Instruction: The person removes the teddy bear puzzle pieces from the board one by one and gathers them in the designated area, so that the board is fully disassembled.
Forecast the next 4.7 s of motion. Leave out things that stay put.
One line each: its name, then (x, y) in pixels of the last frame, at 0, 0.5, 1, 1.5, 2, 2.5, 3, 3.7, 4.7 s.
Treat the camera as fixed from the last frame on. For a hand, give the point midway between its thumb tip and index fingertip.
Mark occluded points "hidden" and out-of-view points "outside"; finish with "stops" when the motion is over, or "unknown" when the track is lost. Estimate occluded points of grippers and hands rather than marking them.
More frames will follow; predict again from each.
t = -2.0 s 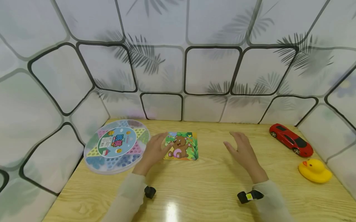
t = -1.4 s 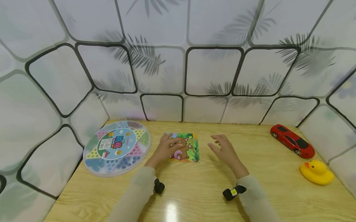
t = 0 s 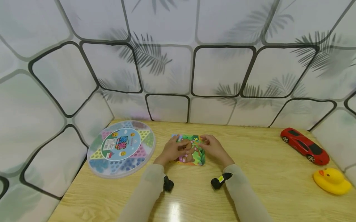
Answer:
dark green and orange corner puzzle piece: (197, 139) (197, 139) (197, 139) (197, 139) (197, 139) (198, 138) (197, 137) (213, 134) (212, 137)
right hand: (198, 140) (198, 141) (198, 141) (198, 141) (198, 140) (198, 140) (200, 136) (216, 132) (218, 134)

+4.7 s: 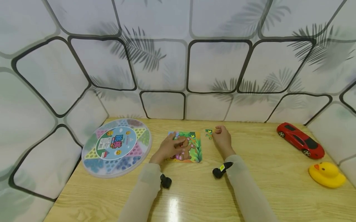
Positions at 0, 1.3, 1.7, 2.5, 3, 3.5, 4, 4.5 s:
right hand: (214, 131) (211, 131) (200, 133) (189, 141) stops

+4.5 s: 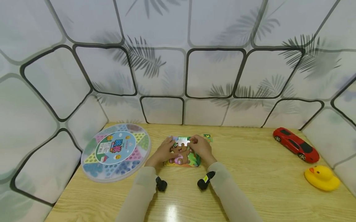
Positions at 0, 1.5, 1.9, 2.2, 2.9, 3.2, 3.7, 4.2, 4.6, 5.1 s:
puzzle piece with brown bear head: (183, 141) (183, 141) (183, 141) (183, 141) (183, 140) (185, 140) (199, 137) (218, 135) (222, 137) (222, 139)
right hand: (188, 143) (188, 141) (188, 141) (188, 141) (189, 141) (190, 140) (205, 135) (224, 133) (228, 136) (228, 136)

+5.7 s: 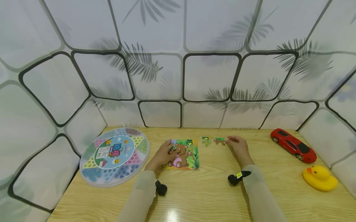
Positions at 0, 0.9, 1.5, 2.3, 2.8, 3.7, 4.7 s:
right hand: (227, 138) (224, 137) (202, 140) (178, 144) (175, 146) stops

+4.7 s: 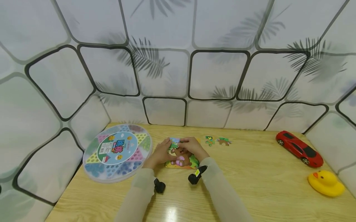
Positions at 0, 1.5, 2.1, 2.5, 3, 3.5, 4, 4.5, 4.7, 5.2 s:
blue and green corner puzzle piece: (175, 143) (175, 143) (175, 143) (176, 143) (179, 143) (181, 142) (207, 137) (234, 137) (238, 139) (239, 141)
right hand: (178, 142) (179, 142) (180, 141) (180, 141) (183, 141) (186, 139) (211, 134) (238, 135) (241, 137) (242, 139)

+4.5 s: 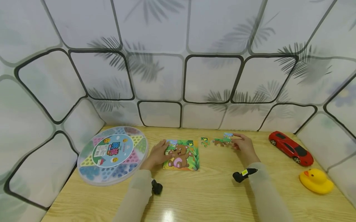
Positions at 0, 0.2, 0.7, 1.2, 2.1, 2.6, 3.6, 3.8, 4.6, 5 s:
right hand: (232, 136) (235, 138) (237, 140) (238, 140) (238, 139) (222, 141) (193, 153) stops

